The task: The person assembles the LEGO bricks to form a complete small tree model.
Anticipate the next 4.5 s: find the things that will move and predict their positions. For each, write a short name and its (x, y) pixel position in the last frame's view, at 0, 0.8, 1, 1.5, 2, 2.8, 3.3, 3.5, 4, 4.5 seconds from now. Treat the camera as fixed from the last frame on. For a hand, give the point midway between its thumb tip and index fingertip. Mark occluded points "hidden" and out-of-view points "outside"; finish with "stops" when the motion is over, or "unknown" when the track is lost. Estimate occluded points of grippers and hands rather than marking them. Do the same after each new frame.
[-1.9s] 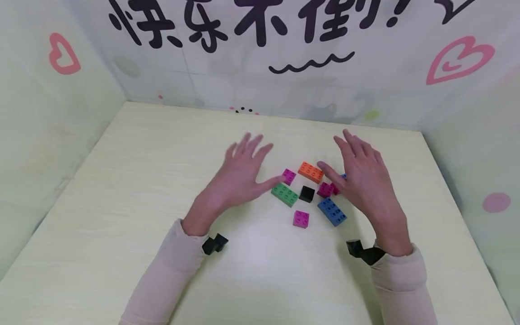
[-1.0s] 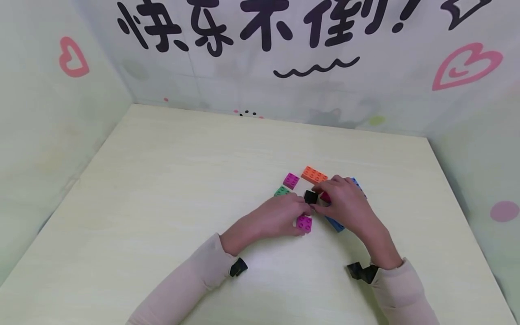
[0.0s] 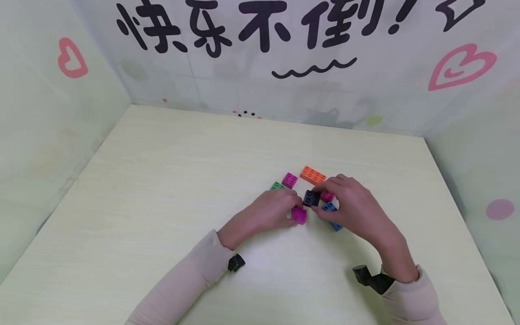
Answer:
black square brick: (311, 199) (302, 210) stops
right hand: (317, 203) (308, 214) (306, 215) (305, 215) (305, 216) (311, 216) (310, 216) (310, 217) (333, 192) (327, 196)

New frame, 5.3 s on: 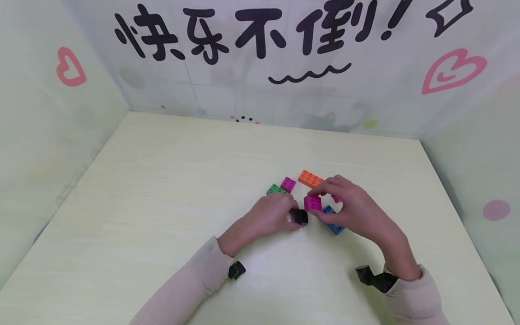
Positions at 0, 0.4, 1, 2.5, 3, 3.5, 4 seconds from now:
magenta square brick: (313, 204) (303, 212) stops
right hand: (315, 207) (305, 216) (303, 218) (310, 218) stops

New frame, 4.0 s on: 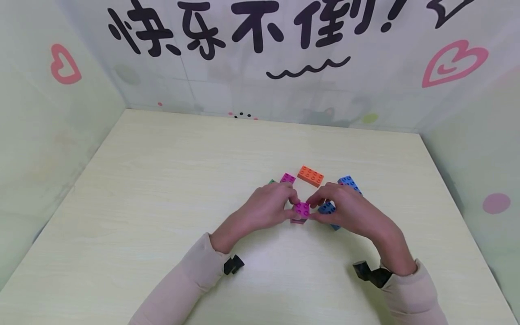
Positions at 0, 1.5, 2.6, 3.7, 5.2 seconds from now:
green long brick: (272, 182) (284, 194) (285, 196) (292, 203) (295, 205)
left hand: (301, 214) (283, 195) (286, 197) (294, 208) (298, 211)

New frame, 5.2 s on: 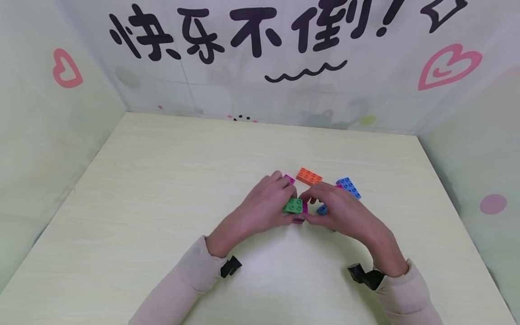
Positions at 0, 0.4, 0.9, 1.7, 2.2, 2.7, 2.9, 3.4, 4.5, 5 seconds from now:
right hand: (303, 213) (309, 210) (330, 212) (331, 208) (316, 210) (309, 211) stops

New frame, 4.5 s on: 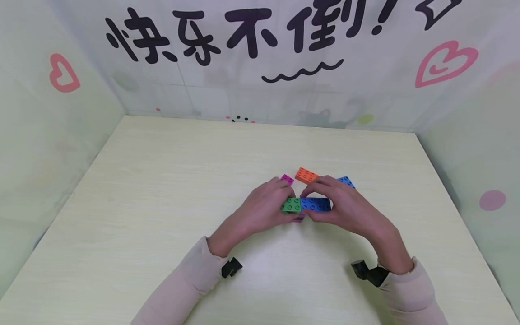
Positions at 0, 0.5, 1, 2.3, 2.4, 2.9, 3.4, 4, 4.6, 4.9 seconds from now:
green long brick: (291, 205) (291, 205) (291, 205) (289, 206) (289, 206) (289, 206) (288, 207) (287, 210) (281, 205) (280, 203)
orange long brick: (307, 176) (307, 176) (307, 176) (307, 176) (307, 176) (310, 177) (302, 167) (296, 198) (298, 202) (297, 202)
left hand: (296, 212) (297, 212) (297, 213) (299, 173) (301, 172) (303, 175) (295, 169) (285, 198) (286, 205) (286, 205)

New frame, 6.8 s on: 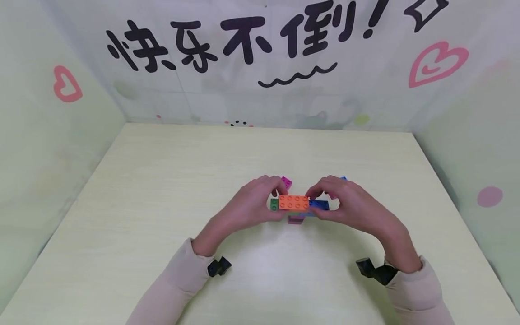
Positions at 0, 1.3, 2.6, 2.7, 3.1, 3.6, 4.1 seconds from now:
magenta square brick: hidden (335, 192) (318, 203) stops
right hand: (312, 208) (338, 194) (322, 206) stops

